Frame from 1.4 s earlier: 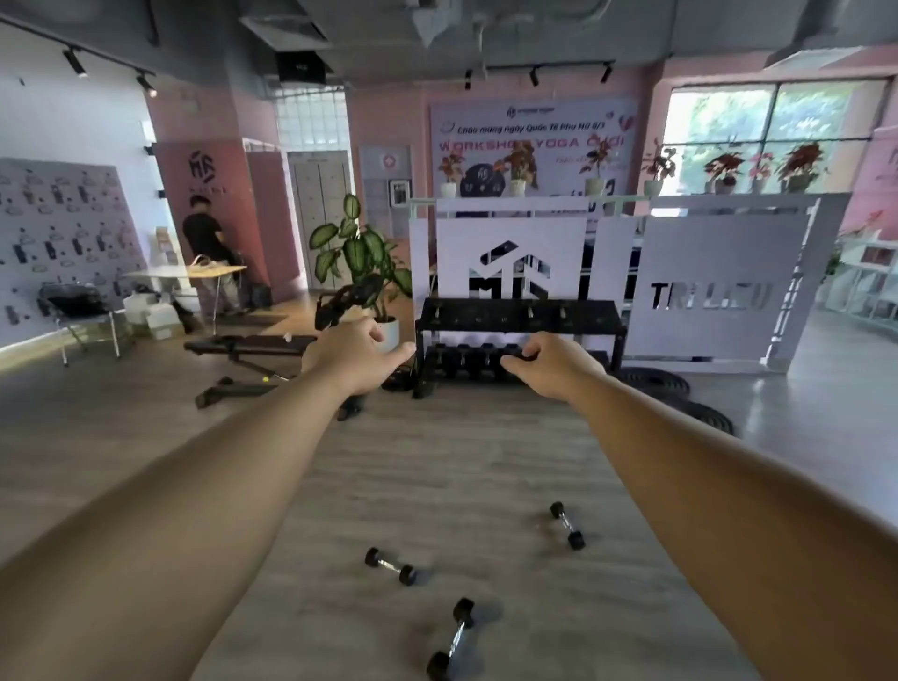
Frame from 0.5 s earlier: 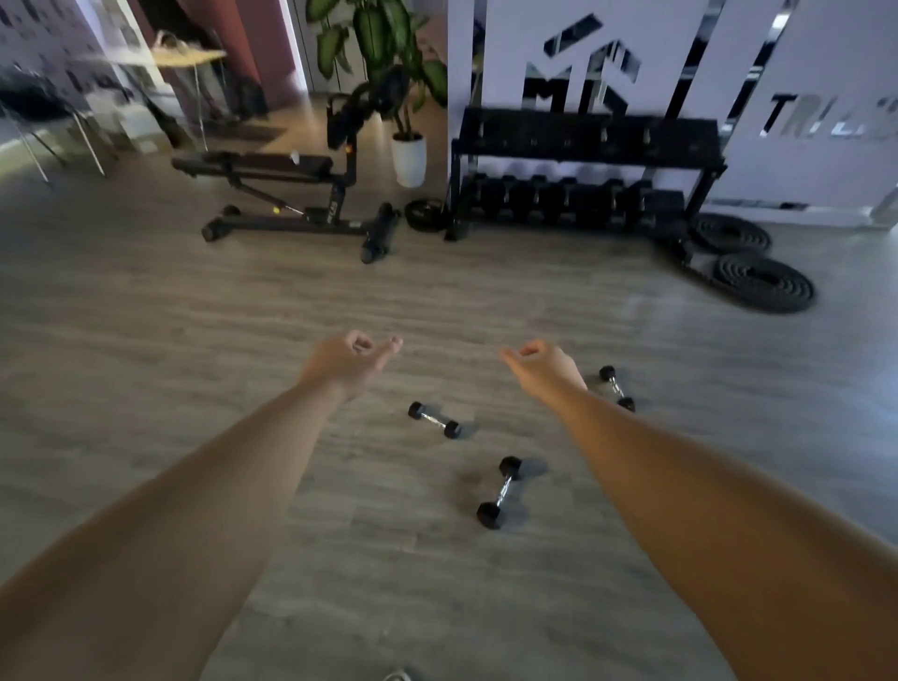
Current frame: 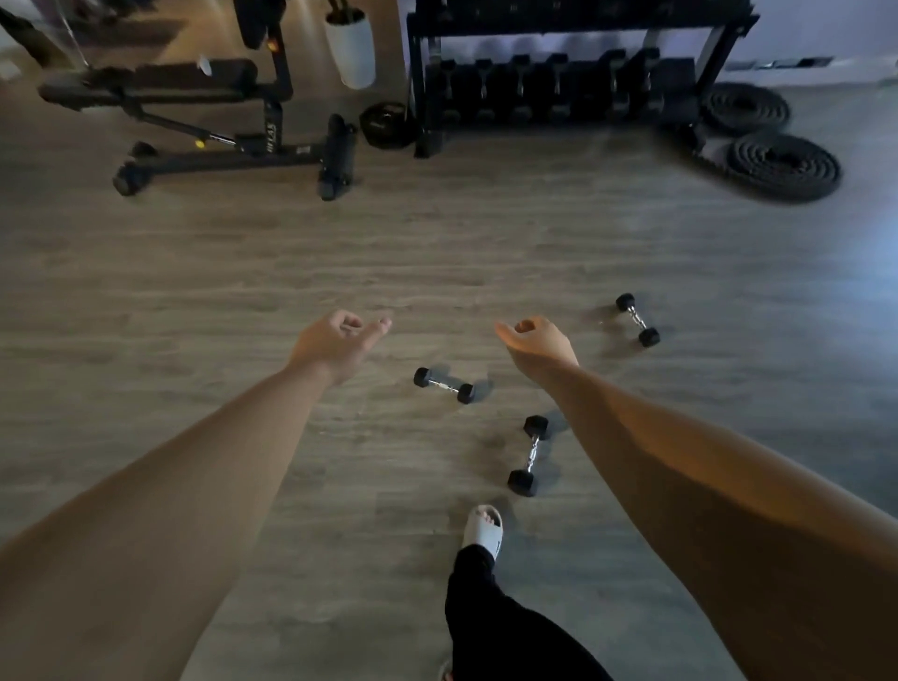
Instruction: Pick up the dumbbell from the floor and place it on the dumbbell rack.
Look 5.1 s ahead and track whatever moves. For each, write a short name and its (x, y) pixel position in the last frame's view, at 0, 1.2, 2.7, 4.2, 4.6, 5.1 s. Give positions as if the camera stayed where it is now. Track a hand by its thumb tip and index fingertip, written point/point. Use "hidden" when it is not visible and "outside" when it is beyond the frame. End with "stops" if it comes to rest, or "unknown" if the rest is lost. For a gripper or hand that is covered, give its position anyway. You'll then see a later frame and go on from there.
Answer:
small black hex dumbbell: (443, 385) (443, 385) (400, 227) outside outside outside
left hand: (390, 313)/(369, 329) (418, 296)/(409, 307) (394, 200)/(387, 193) outside outside outside
right hand: (498, 320)/(511, 337) (463, 326)/(467, 342) (422, 233)/(425, 240) outside outside outside

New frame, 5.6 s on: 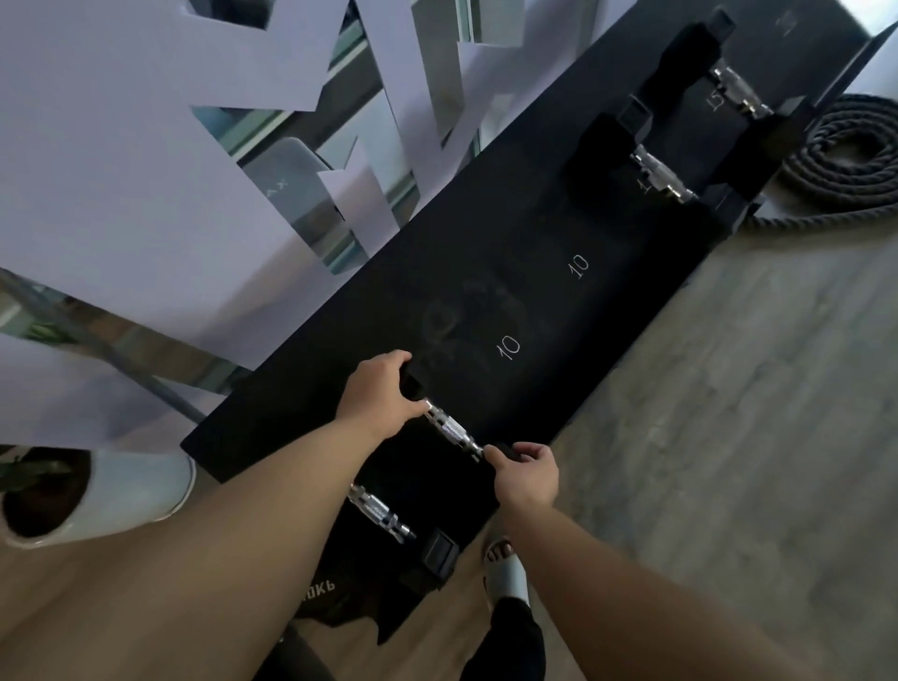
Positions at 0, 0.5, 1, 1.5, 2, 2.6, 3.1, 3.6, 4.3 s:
small black hex dumbbell: (452, 428) (459, 426) (438, 452) (444, 448) (442, 448) (452, 433) stops
medium black hex dumbbell: (379, 513) (379, 513) (379, 513) (379, 513) (379, 513) (379, 513) (370, 513) (391, 500) (576, 294)
left hand: (430, 405)/(406, 355) (428, 404)/(425, 371) (413, 418)/(410, 387) (420, 411)/(417, 381) (419, 419)/(410, 388) (395, 444)/(370, 401) (347, 484)/(326, 424) (367, 471)/(347, 402) (552, 268)/(533, 210)
right hand: (492, 445)/(515, 446) (484, 502)/(497, 482) (460, 525)/(471, 518) (470, 477)/(507, 491) (466, 473)/(508, 486) (471, 514)/(499, 533) (404, 530)/(459, 540) (420, 520)/(476, 520) (594, 324)/(633, 346)

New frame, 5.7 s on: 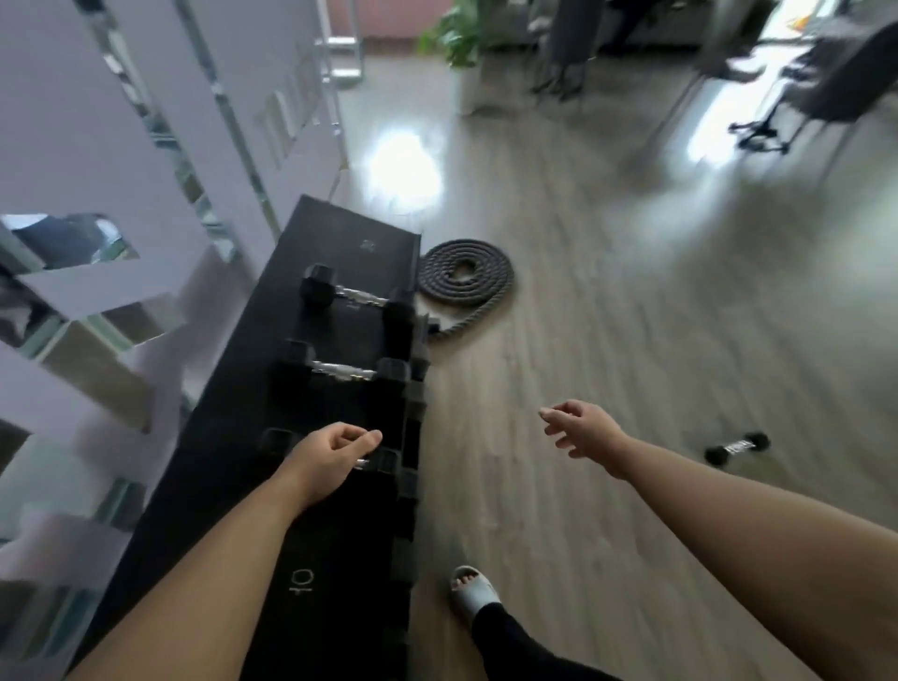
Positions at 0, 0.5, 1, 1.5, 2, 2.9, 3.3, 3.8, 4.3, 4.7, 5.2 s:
small black hex dumbbell: (738, 448) (738, 448) (738, 448) (738, 448) (738, 448) (740, 445) (767, 413) (877, 333) outside outside outside
left hand: (387, 437)/(380, 443) (730, 498)/(684, 494) outside outside (860, 325)/(831, 345) (725, 443)/(712, 447) (746, 412)/(730, 420) (847, 327)/(814, 337) outside outside outside
right hand: (550, 421)/(556, 433) outside outside outside outside (747, 433)/(750, 435) (779, 403)/(782, 407) (874, 330)/(873, 339) outside outside outside

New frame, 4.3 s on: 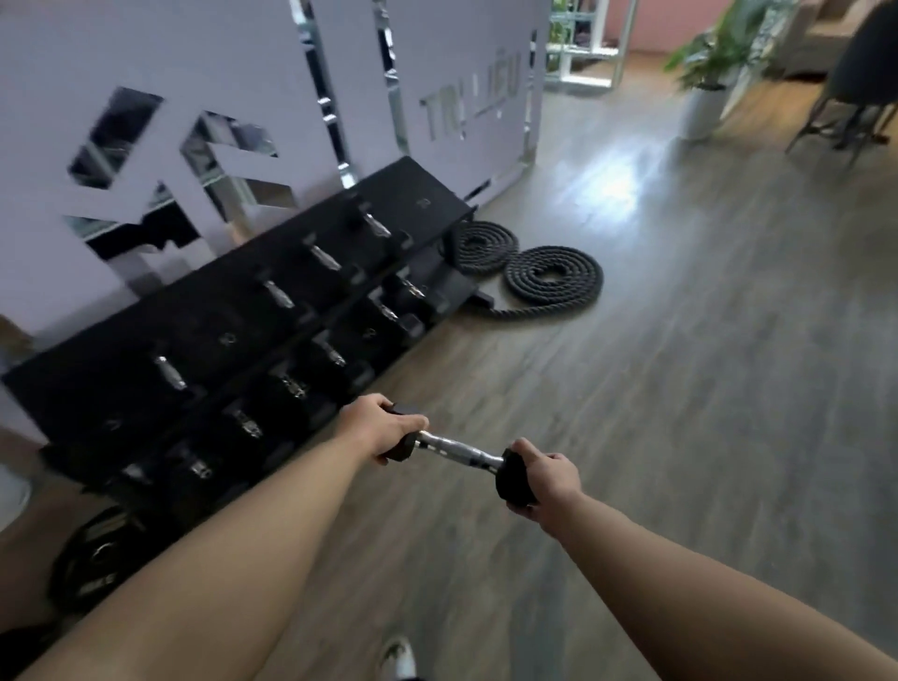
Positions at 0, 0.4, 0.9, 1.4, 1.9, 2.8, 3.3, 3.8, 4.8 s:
small black hex dumbbell: (459, 452) (305, 461) (172, 455) (38, 417) (63, 405) (79, 411) (52, 398) hidden hidden
left hand: (431, 419)/(403, 417) (276, 435)/(256, 429) (142, 428)/(103, 429) (30, 394)/(4, 389) (62, 387)/(58, 372) (76, 410)/(84, 383) (95, 355)/(101, 355) (194, 303)/(201, 313) (697, 440)/(685, 444)
right hand: (506, 447)/(510, 462) (366, 455)/(383, 469) (239, 448)/(248, 464) (93, 430)/(106, 442) (95, 428)/(131, 437) (105, 448)/(146, 448) (148, 398)/(151, 400) (289, 327)/(300, 340) (814, 586)/(798, 603)

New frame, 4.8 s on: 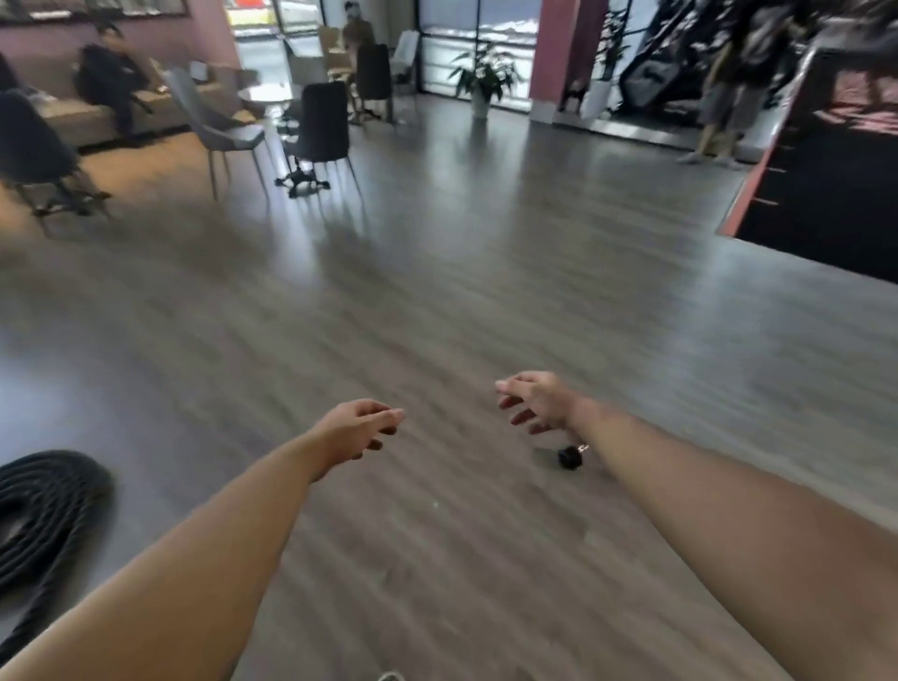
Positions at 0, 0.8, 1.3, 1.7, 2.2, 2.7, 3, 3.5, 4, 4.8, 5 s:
larger black hex dumbbell: (581, 451) (581, 451) (581, 451) (581, 451) (581, 451) (587, 450) (583, 443) (538, 380) (465, 478) outside outside
left hand: (401, 408)/(397, 419) (604, 337)/(596, 346) (599, 329)/(591, 342) (596, 353)/(593, 361) (572, 416)/(567, 425) (581, 446)/(561, 452) (575, 439)/(556, 442) (534, 383)/(511, 388) (465, 478)/(415, 512) outside unknown
right hand: (497, 384)/(500, 397) (689, 330)/(690, 339) (672, 333)/(676, 336) (634, 354)/(638, 356) (594, 406)/(595, 407) (595, 435)/(597, 430) (593, 426)/(595, 421) (545, 360)/(540, 353) (481, 441)/(470, 435) outside outside

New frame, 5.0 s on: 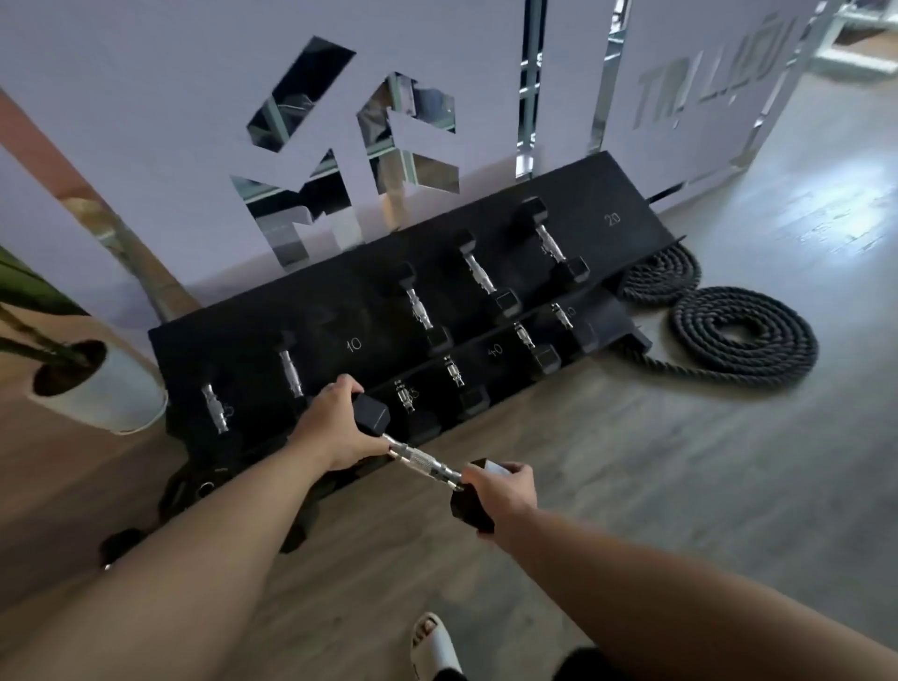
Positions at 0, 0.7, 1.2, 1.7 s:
larger black hex dumbbell: (422, 462) (351, 342) (336, 328) (343, 324)
left hand: (393, 446)/(364, 399) (327, 329)/(317, 296) (324, 317)/(328, 288) (334, 316)/(342, 293)
right hand: (460, 468)/(490, 465) (375, 347)/(408, 357) (355, 343)/(390, 363) (361, 341)/(384, 348)

